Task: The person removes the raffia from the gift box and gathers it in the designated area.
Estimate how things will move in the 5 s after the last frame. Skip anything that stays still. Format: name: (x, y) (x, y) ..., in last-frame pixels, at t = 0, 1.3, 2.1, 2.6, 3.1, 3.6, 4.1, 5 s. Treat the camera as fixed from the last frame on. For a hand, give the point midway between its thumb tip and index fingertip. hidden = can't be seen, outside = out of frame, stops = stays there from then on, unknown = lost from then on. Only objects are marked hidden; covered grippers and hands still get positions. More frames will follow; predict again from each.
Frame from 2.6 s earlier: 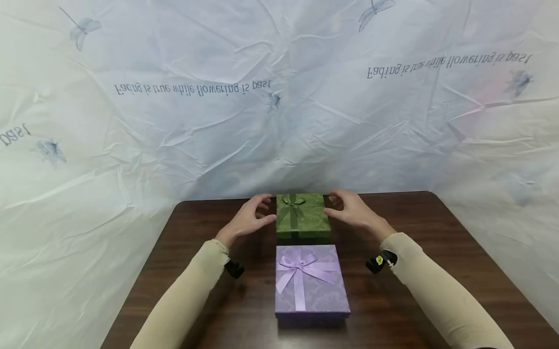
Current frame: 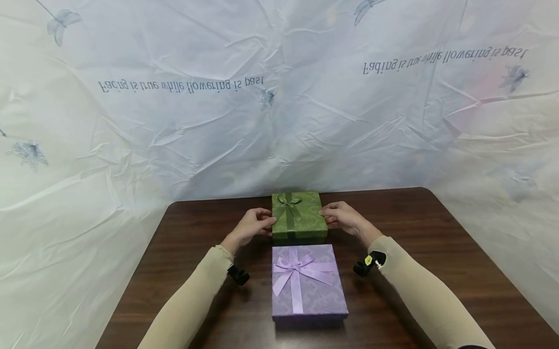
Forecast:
green gift box lid with bow: (299, 214) (302, 221) (296, 211) (298, 212) (299, 211) (297, 207) (298, 204) (295, 197)
left hand: (276, 217) (277, 225) (272, 213) (274, 215) (274, 215) (273, 211) (273, 208) (270, 202)
right hand: (322, 212) (326, 219) (321, 209) (322, 210) (324, 210) (322, 206) (323, 202) (323, 193)

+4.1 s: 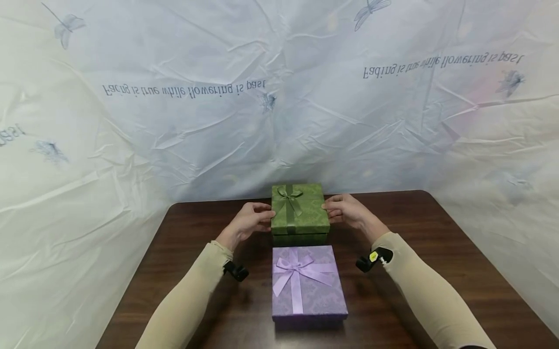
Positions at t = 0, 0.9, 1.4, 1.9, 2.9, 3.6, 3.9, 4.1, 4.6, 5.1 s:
green gift box lid with bow: (300, 207) (297, 200) (297, 197) (297, 196) (296, 191) (295, 191) (295, 194) (295, 197) (296, 205) (295, 202)
left hand: (275, 211) (272, 206) (272, 203) (272, 203) (270, 200) (269, 201) (267, 203) (266, 205) (266, 207) (265, 203)
right hand: (325, 205) (325, 196) (326, 193) (329, 193) (328, 192) (327, 194) (327, 196) (328, 198) (331, 203) (329, 199)

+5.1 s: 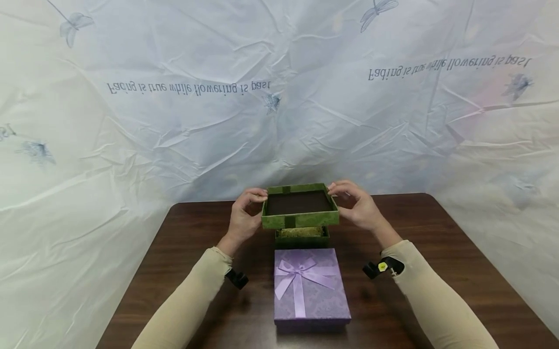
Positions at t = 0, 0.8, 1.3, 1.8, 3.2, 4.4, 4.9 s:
green gift box lid with bow: (300, 206) (301, 208) (300, 210) (303, 210) (287, 208) (245, 211) (236, 216)
left hand: (269, 206) (270, 208) (270, 209) (270, 207) (257, 202) (217, 207) (208, 211)
right hand: (335, 202) (339, 188) (333, 199) (334, 199) (321, 197) (274, 201) (263, 207)

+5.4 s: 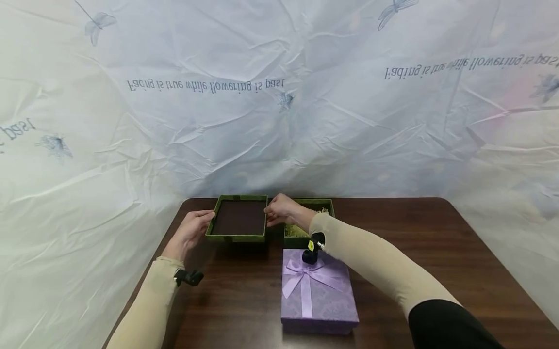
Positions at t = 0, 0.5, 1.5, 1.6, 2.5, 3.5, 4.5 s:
green gift box lid with bow: (238, 218) (234, 221) (226, 229) (226, 229) (227, 234) (228, 238) (225, 243)
left hand: (214, 213) (208, 216) (203, 225) (203, 226) (204, 231) stops
right hand: (265, 211) (261, 215) (253, 220) (251, 222) (252, 225) (253, 233) (247, 228)

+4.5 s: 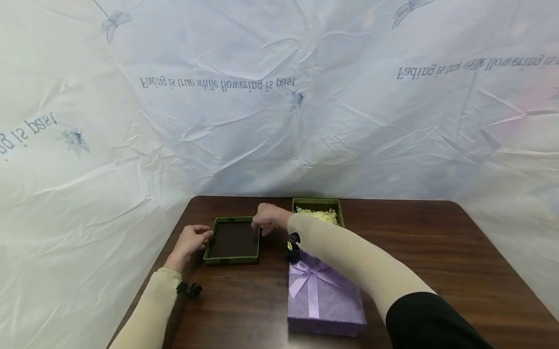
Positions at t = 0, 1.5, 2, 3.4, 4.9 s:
left hand: (211, 232) (247, 211) (256, 210) (289, 216) (299, 224)
right hand: (254, 226) (282, 203) (292, 207) (306, 224) (313, 230)

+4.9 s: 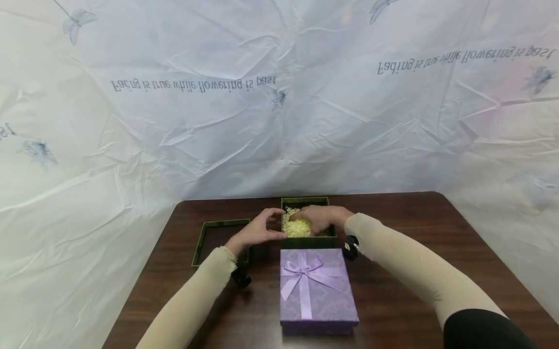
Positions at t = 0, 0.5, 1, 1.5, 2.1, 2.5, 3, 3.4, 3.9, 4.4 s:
right hand: (302, 230) (300, 230) (303, 232) (301, 231) (300, 234) (301, 232) (301, 231) (306, 225) (307, 222) (311, 216)

